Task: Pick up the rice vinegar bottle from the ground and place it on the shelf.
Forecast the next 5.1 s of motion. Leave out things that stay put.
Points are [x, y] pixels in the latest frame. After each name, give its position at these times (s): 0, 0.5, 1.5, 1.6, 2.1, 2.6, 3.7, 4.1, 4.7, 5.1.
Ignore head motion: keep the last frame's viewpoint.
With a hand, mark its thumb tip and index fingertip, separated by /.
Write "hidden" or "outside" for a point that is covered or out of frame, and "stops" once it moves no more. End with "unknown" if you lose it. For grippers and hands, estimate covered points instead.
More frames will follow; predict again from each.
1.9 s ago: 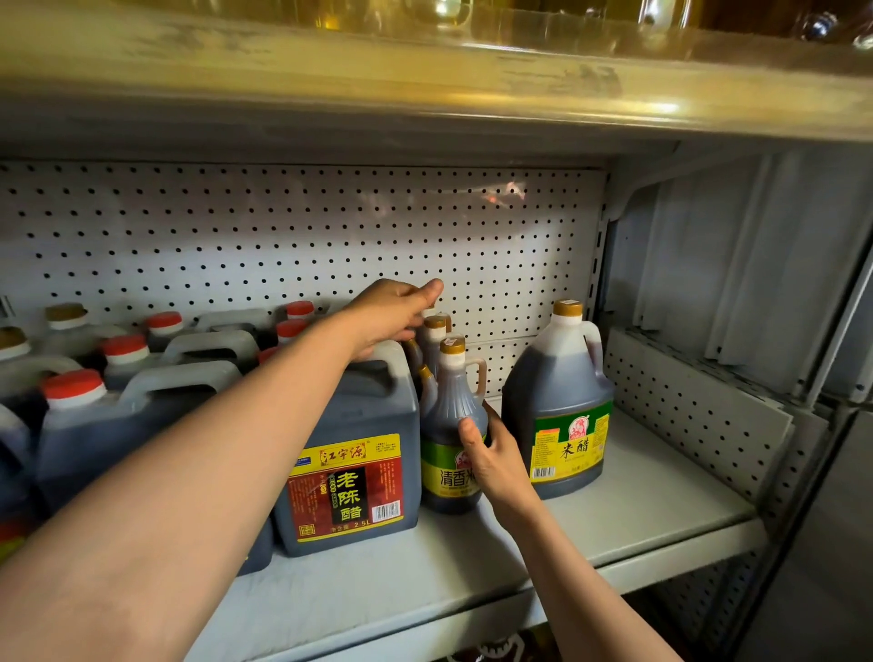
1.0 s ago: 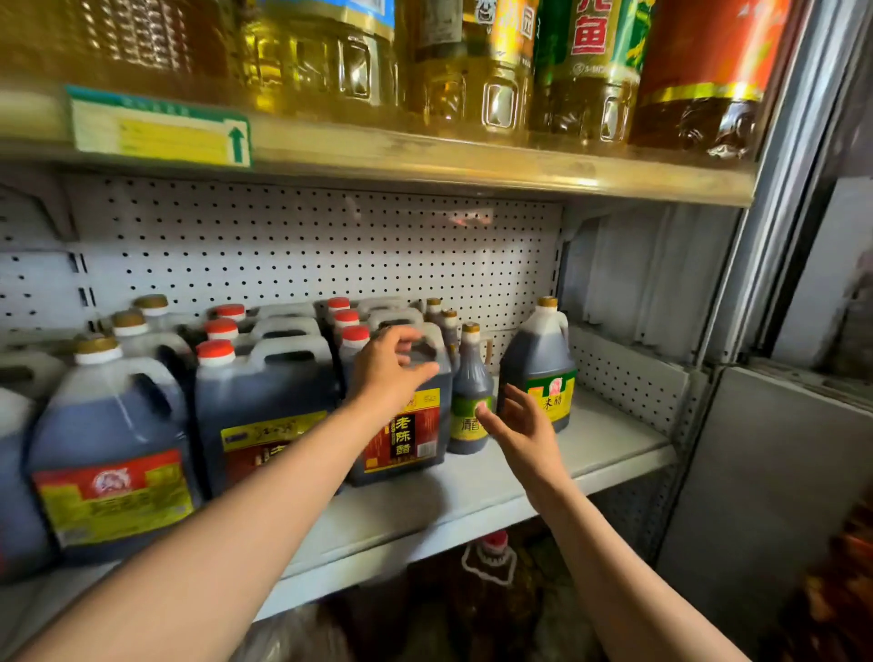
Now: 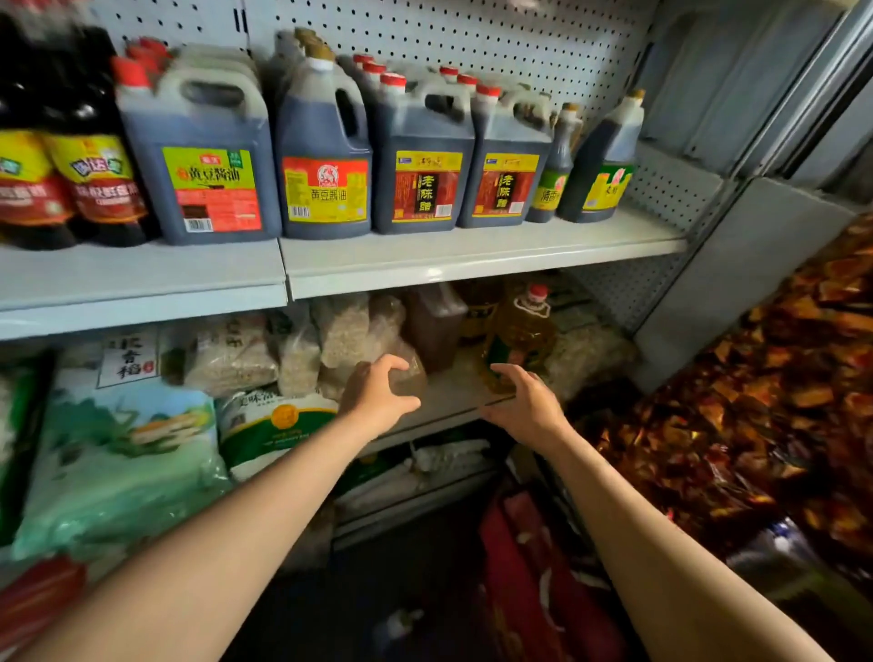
rice vinegar jug with gold cap and yellow-green label: [396, 629] [396, 629] [396, 629] [396, 629] [391, 620] [391, 604] [396, 621] [409, 612] [494, 501] [480, 337]
left hand: [420, 402]/[408, 370] [427, 532]/[409, 502] [407, 636]/[387, 610] [409, 637]/[395, 608] [395, 613]/[387, 582] [388, 594]/[384, 572] [391, 603]/[385, 606] [402, 592]/[395, 599] [477, 434]/[416, 413] [474, 295]/[439, 295]
right hand: [478, 411]/[494, 367] [478, 536]/[487, 506] [418, 619]/[419, 602] [417, 619]/[414, 606] [412, 606]/[414, 605] [402, 616]/[415, 589] [409, 628]/[412, 621] [426, 627]/[428, 623] [502, 477]/[499, 458] [505, 338]/[500, 325]

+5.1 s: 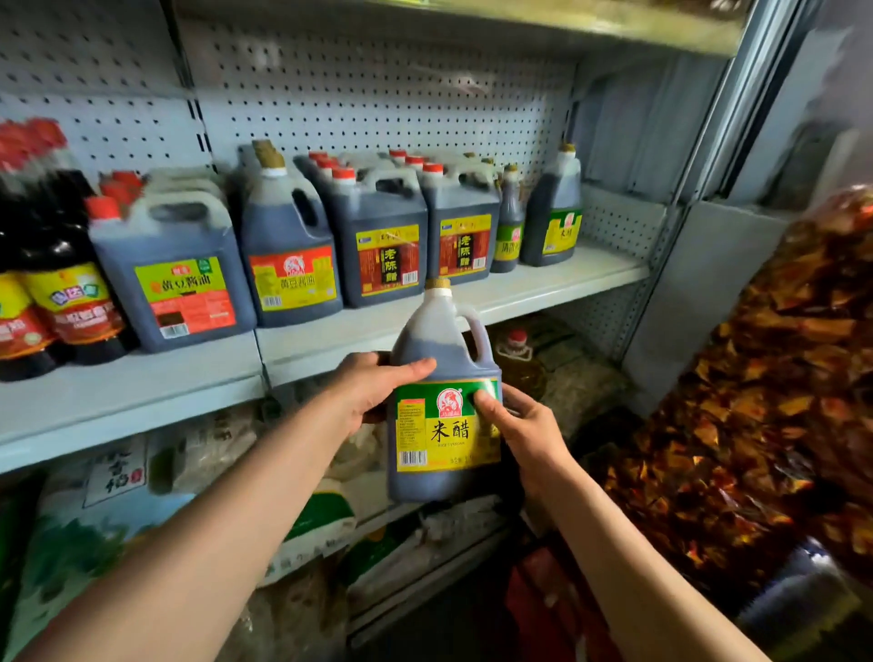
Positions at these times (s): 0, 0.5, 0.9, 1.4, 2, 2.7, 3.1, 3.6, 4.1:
rice vinegar jug with gold cap and yellow-green label: [443, 403] [494, 314] [562, 243] [580, 222] [573, 219] [569, 213] [578, 210] [573, 212] [564, 209]
left hand: [438, 359]/[409, 361] [493, 283]/[466, 283] [578, 219]/[531, 214] [587, 217]/[549, 196] [579, 214]/[546, 195] [572, 210]/[538, 191] [583, 202]/[579, 133] [580, 193]/[579, 150] [572, 190]/[569, 149]
right hand: [476, 394]/[472, 381] [525, 316]/[520, 305] [584, 251]/[577, 243] [598, 226]/[585, 224] [588, 228]/[573, 225] [587, 222]/[576, 211] [583, 234]/[597, 164] [575, 237]/[591, 182] [566, 233]/[580, 180]

